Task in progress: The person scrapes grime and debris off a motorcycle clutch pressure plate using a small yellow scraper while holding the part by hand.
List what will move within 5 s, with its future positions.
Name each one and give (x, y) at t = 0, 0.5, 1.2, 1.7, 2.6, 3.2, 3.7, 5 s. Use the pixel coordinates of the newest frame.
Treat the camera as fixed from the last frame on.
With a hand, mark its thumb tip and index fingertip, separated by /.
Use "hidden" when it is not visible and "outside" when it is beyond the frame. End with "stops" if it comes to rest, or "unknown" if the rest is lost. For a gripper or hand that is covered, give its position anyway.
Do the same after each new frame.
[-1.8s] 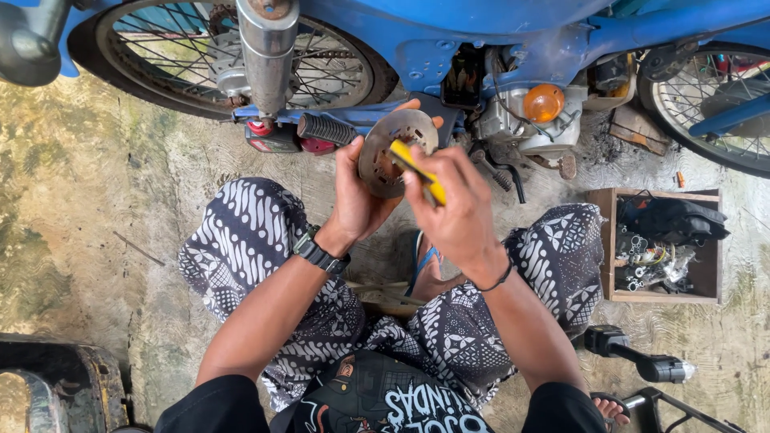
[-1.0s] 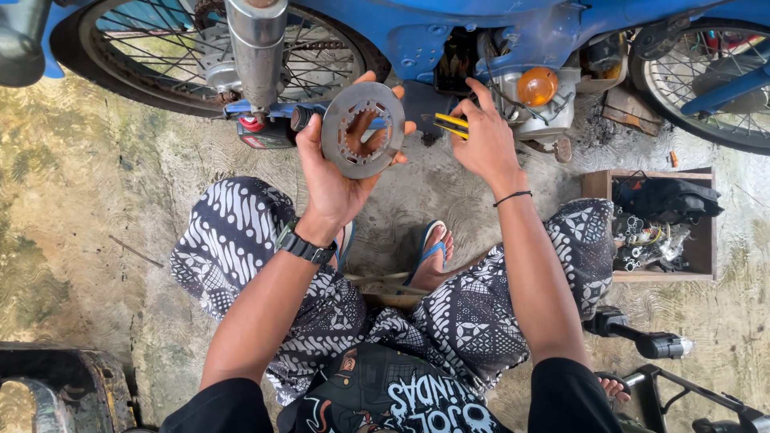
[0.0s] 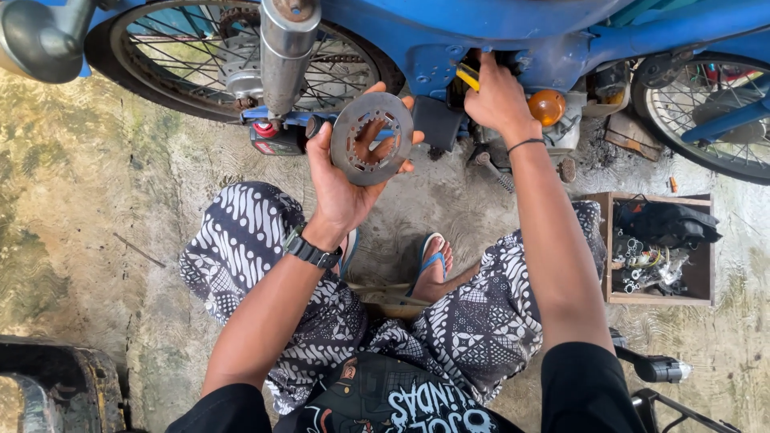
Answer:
ring-shaped metal clutch plate: (372, 138) (394, 150) (416, 165) (409, 167) (416, 172) (451, 184) (441, 194) (456, 159)
yellow utility knife scraper: (468, 78) (480, 172) (446, 169) (434, 178) (442, 173) (486, 178) (478, 189) (471, 151)
left hand: (330, 123)/(379, 91) (358, 133)/(403, 99) (382, 151)/(427, 118) (373, 152)/(419, 120) (382, 156)/(432, 122) (417, 161)/(471, 134) (408, 167)/(466, 144) (414, 134)/(474, 129)
right hand: (474, 92)/(481, 62) (467, 188)/(468, 171) (440, 172)/(444, 159) (426, 183)/(431, 171) (431, 176)/(434, 158) (476, 181)/(486, 166) (473, 190)/(476, 174) (484, 178)/(481, 140)

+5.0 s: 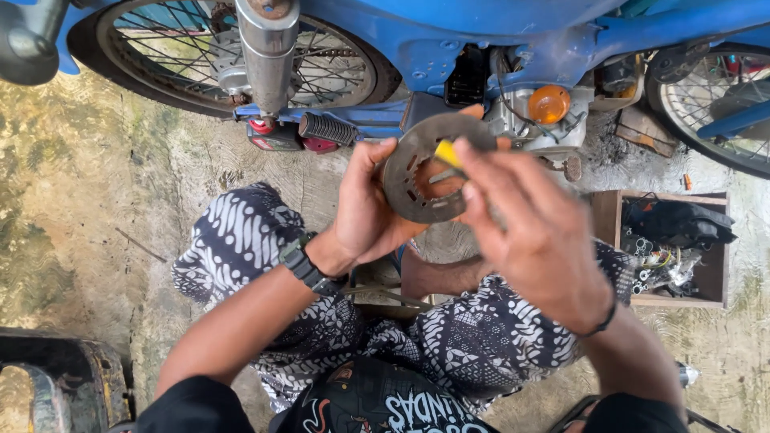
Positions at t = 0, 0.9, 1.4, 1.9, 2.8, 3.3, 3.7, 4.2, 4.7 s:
yellow utility knife scraper: (455, 160) (497, 150) (483, 152) (480, 146) (449, 157) (457, 153) (474, 158) (457, 156) (453, 151)
left hand: (393, 142)/(456, 137) (402, 128)/(479, 105) (398, 127)/(471, 105) (394, 128)/(468, 106) (391, 126)/(466, 102) stops
right hand: (469, 187)/(464, 149) (491, 160)/(502, 132) (478, 167)/(484, 135) (479, 168)/(486, 134) (451, 186)/(458, 153) (460, 175)/(464, 151) (468, 167)/(475, 140) (457, 181)/(465, 155) (461, 173)/(464, 150)

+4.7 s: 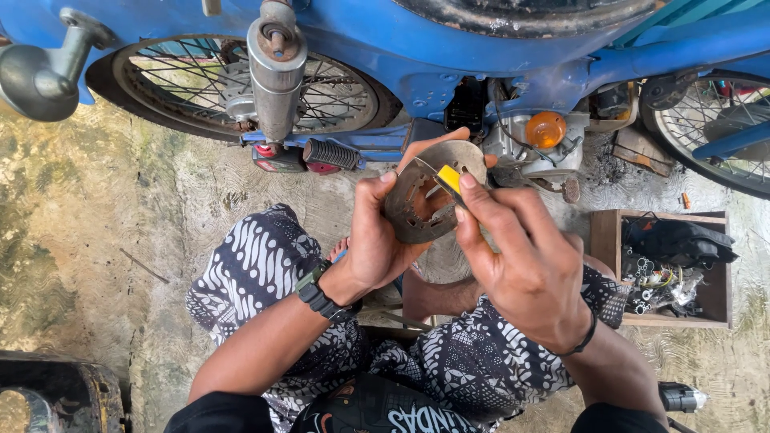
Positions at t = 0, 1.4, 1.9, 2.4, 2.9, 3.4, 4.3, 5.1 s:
yellow utility knife scraper: (455, 186) (455, 199) (459, 207) (449, 211) (428, 204) (422, 208) (433, 198) (431, 202)
left hand: (397, 171)/(464, 137) (387, 169)/(456, 134) (388, 168)/(456, 135) (389, 166)/(458, 138) (355, 147)/(468, 154) (346, 146)/(469, 152) (345, 144)/(469, 147) (345, 143)/(461, 146)
right hand: (463, 207)/(464, 186) (453, 214)/(461, 193) (452, 218)/(454, 189) (446, 227)/(446, 196) (448, 225)/(440, 198) (445, 226)/(431, 204) (450, 219)/(442, 196) (450, 226)/(441, 202)

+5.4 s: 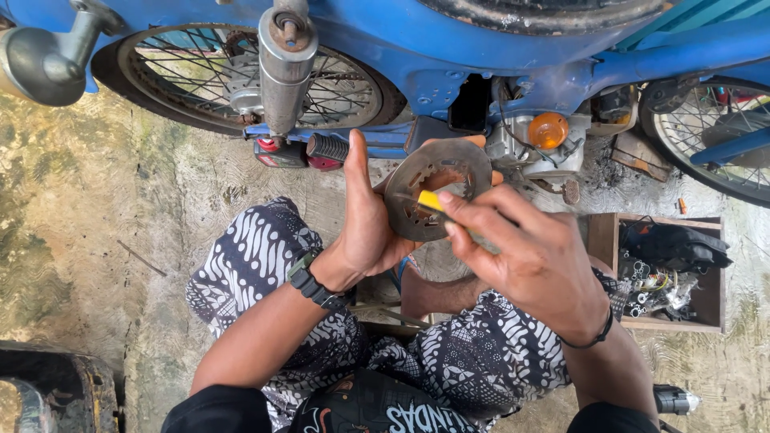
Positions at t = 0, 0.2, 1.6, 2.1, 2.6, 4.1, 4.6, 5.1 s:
ring-shaped metal clutch plate: (438, 190) (438, 189) (438, 189) (430, 168) (448, 156) (429, 165) stops
yellow utility knife scraper: (433, 203) (453, 194) (512, 176) (512, 161) (525, 169) (501, 158) (479, 170) (487, 166)
left hand: (354, 135)/(461, 158) (356, 133)/(472, 145) (395, 143)/(474, 139) (390, 135)/(436, 125) (396, 136)/(413, 133) (381, 138)/(447, 120) (385, 142)/(452, 105) (383, 142)/(452, 105)
right hand: (453, 224)/(441, 198) (462, 210)/(457, 186) (491, 182)/(508, 146) (490, 172)/(503, 151) (493, 166)/(509, 174) (500, 167)/(506, 130) (473, 182)/(488, 146) (484, 170)/(491, 140)

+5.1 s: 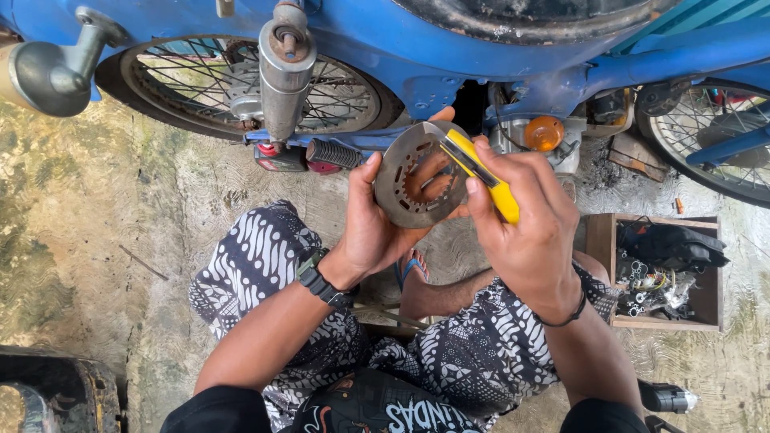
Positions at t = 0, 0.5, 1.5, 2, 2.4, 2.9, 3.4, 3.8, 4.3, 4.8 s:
ring-shaped metal clutch plate: (423, 174) (470, 184) (494, 178) (505, 182) (513, 183) (507, 181) (513, 180) (486, 166) (483, 153) (484, 150)
yellow utility knife scraper: (479, 173) (513, 198) (540, 189) (550, 192) (558, 194) (541, 200) (578, 192) (674, 302) (610, 332) (653, 234)
left hand: (379, 151)/(445, 115) (424, 161)/(485, 145) (456, 154)/(508, 141) (468, 157)/(519, 151) (476, 157)/(531, 146) (467, 155)/(525, 156) (476, 152)/(538, 138) (444, 139)/(510, 107) (438, 134)/(499, 92) (443, 130)/(497, 93)
right hand: (477, 177)/(483, 149) (501, 208)/(518, 177) (529, 190)/(548, 172) (539, 194)/(560, 178) (551, 196)/(567, 183) (530, 207)/(547, 187) (565, 197)/(592, 182) (648, 295)/(657, 311) (601, 322)/(606, 334) (643, 231)/(650, 240)

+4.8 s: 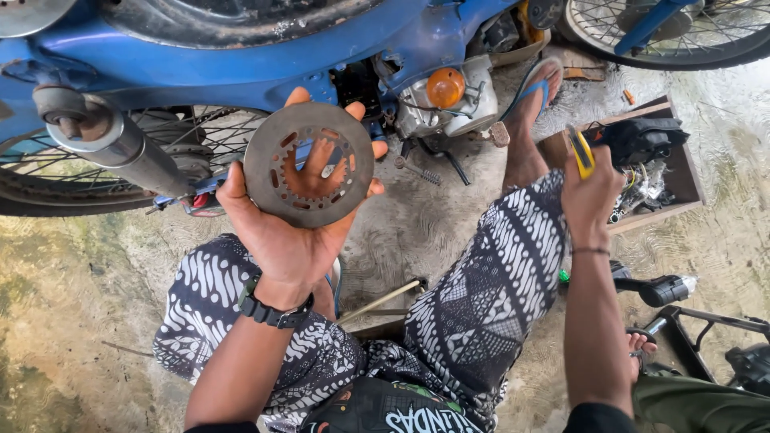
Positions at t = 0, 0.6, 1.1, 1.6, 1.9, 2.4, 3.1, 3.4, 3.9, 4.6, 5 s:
ring-shaped metal clutch plate: (309, 164) (296, 169) (322, 169) (345, 168) (383, 184) (409, 206) (386, 199) (388, 185) (373, 179) (333, 159) (317, 155)
yellow utility knife scraper: (580, 152) (559, 84) (569, 108) (475, 164) (482, 167) (477, 175) (446, 161) (449, 151) (441, 152) (401, 119) (378, 130)
left hand: (235, 169)/(305, 96) (224, 175)/(290, 100) (250, 174)/(325, 100) (282, 170)/(346, 98) (332, 166)/(389, 128) (311, 238)/(335, 186) (144, 286)/(136, 300) (138, 266)/(135, 278) (206, 235)/(205, 233) (264, 123)/(356, 107) (258, 131)/(334, 99)
right hand: (570, 152)/(580, 158) (563, 89)/(570, 96) (553, 111)/(564, 117) (447, 155)/(450, 165) (452, 175)/(425, 166) (440, 182)/(444, 199) (408, 166)/(426, 193) (413, 158)/(414, 178) (405, 157)/(405, 174) (372, 133)/(375, 140) (370, 128)/(364, 100)

